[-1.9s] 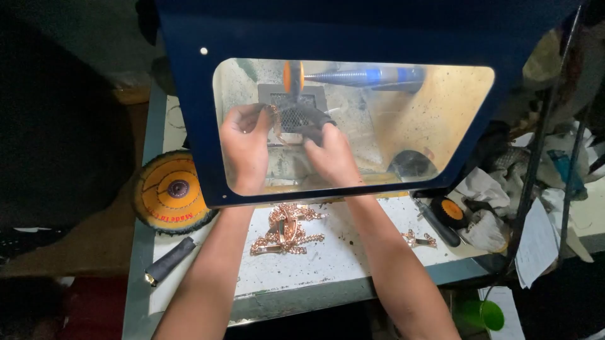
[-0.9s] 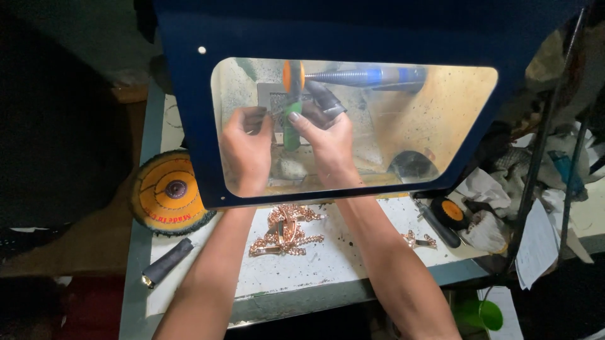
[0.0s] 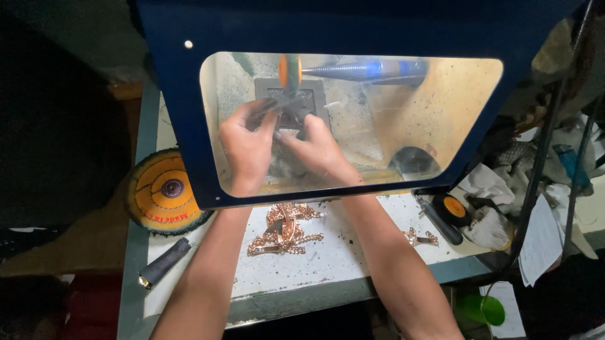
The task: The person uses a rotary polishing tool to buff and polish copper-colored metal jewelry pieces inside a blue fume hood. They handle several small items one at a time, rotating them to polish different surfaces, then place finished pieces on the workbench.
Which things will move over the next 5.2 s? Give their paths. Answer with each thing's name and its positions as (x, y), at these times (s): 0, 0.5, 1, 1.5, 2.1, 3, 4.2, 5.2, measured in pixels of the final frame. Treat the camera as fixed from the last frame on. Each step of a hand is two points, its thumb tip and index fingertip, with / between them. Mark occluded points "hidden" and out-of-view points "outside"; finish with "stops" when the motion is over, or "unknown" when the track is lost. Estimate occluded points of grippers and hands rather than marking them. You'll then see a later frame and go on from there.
copper chain bracelet: (277, 110) (278, 114) (288, 105) stops
left hand: (279, 107)/(275, 98) (275, 100)/(271, 86) (283, 98)/(281, 86) stops
right hand: (264, 129)/(271, 113) (271, 118)/(276, 138) (287, 99)/(282, 120) (287, 100)/(280, 120) (285, 100)/(279, 120) (287, 102)/(283, 122) (285, 108)/(285, 122) (288, 105)/(293, 120)

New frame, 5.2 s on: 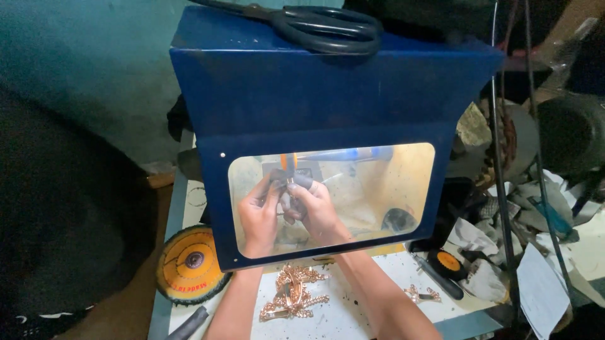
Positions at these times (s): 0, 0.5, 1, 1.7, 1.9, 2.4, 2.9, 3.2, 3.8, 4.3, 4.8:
copper chain bracelet: (289, 182) (291, 186) (289, 188) (291, 188) (292, 190) (290, 187) (292, 196) (292, 197) (295, 192) (289, 182) (297, 191)
left hand: (283, 182)/(279, 170) (280, 182)/(275, 169) (280, 180)/(276, 167) (282, 179)/(279, 164) (280, 179)/(280, 167) (278, 181)/(274, 169) (270, 179)/(275, 175) (275, 181)/(276, 176) (281, 181)/(268, 169) (275, 177)/(262, 166) (273, 193)/(261, 178)
right hand: (286, 183)/(290, 195) (285, 193)/(290, 200) (285, 196)/(289, 203) (291, 193)/(296, 205) (289, 198)/(291, 204) (286, 195)/(289, 201) (292, 205)/(298, 211) (297, 211)/(303, 217) (301, 197)/(309, 206) (292, 184)/(298, 197) (321, 184)/(320, 194)

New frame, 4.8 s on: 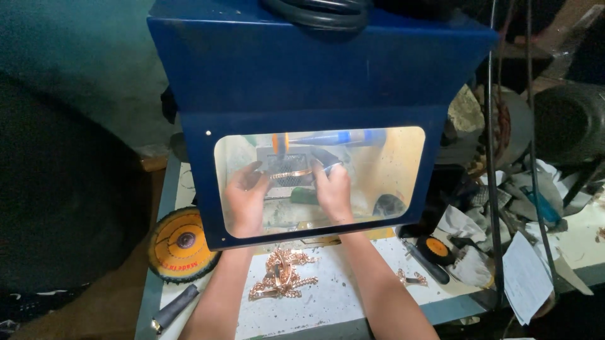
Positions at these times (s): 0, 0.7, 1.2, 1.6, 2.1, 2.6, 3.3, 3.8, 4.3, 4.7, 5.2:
copper chain bracelet: (291, 174) (281, 179) (259, 176) (268, 174) (274, 186) (280, 179) (281, 181) (281, 183) (284, 183) (285, 177) (290, 182)
green polishing compound bar: (303, 195) (303, 195) (286, 181) (285, 179) hidden hidden hidden hidden hidden hidden hidden
left hand: (267, 175)/(255, 160) (282, 180)/(276, 171) (262, 175)/(259, 164) (269, 172)/(265, 166) (273, 169)/(268, 164) (274, 172)/(263, 159) (274, 170)/(271, 165) (274, 174)/(266, 162) (275, 177)/(265, 165) (276, 173)/(264, 163) (286, 179)/(273, 166)
right hand: (316, 168)/(314, 178) (304, 178)/(314, 185) (283, 174)/(298, 143) (282, 173)/(302, 142) (277, 180)/(289, 172) (279, 187)/(286, 190) (291, 190)/(294, 197) (288, 189)/(294, 181) (287, 191)/(299, 201) (297, 184)/(295, 188) (289, 180)/(287, 163)

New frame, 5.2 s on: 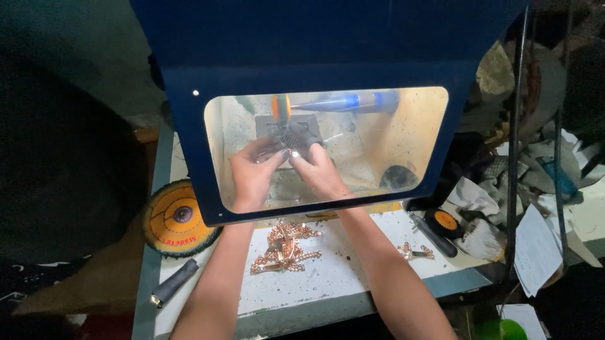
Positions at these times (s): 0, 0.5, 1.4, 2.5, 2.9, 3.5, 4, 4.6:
copper chain bracelet: (292, 154) (291, 147) (284, 143) (283, 137) stops
left hand: (287, 151)/(273, 137) (274, 146)/(267, 135) (274, 139)/(271, 128) (275, 133)/(274, 125) (274, 134)/(274, 125) (277, 134)/(277, 127) (276, 133)/(276, 127) (273, 132)/(272, 123)
right hand: (291, 152)/(288, 133) (297, 146)/(293, 161) (273, 146)/(274, 153) (274, 138)/(274, 151) (275, 133)/(277, 154) (275, 139)/(270, 143) (278, 140)/(274, 145) (283, 140)/(279, 147)

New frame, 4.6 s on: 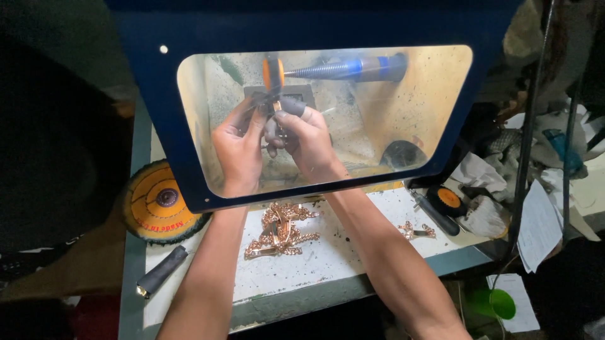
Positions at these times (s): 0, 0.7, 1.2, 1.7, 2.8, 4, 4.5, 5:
copper chain bracelet: (277, 107) (281, 110) (277, 108) (280, 112) (279, 114) (280, 137) (291, 133) (285, 126)
left hand: (264, 103)/(262, 92) (268, 104)/(263, 93) (265, 103)/(262, 93) (269, 105)/(261, 93) (267, 103)/(261, 92) (262, 109)/(253, 98) (280, 118)/(273, 115) (272, 118)/(263, 107)
right hand: (275, 112)/(271, 120) (277, 118)/(279, 124) (271, 115)/(269, 123) (275, 119)/(272, 129) (274, 120)/(276, 133) (279, 152)/(269, 154) (292, 143)/(288, 146) (288, 131)/(291, 141)

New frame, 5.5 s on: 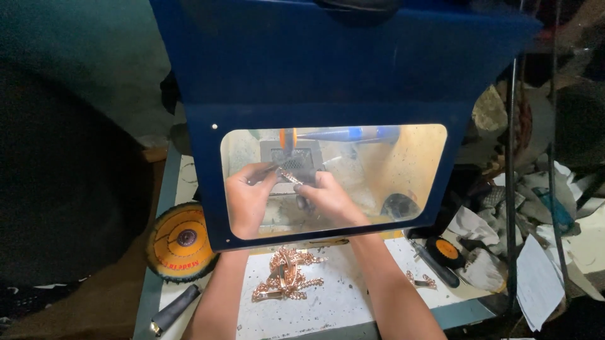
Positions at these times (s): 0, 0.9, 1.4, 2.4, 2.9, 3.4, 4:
copper chain bracelet: (291, 178) (293, 160) (287, 159) (287, 172) (296, 165) (296, 160) (288, 161)
left hand: (281, 170)/(275, 161) (284, 149)/(272, 144) (279, 150)/(269, 147) (278, 161)/(273, 152) (282, 163)/(277, 151) (287, 153)/(276, 148) (281, 146)/(272, 142)
right hand: (292, 189)/(291, 196) (292, 165)/(292, 171) (284, 161)/(285, 168) (289, 184)/(286, 183) (299, 170)/(301, 178) (296, 164)/(304, 177) (289, 162)/(295, 178)

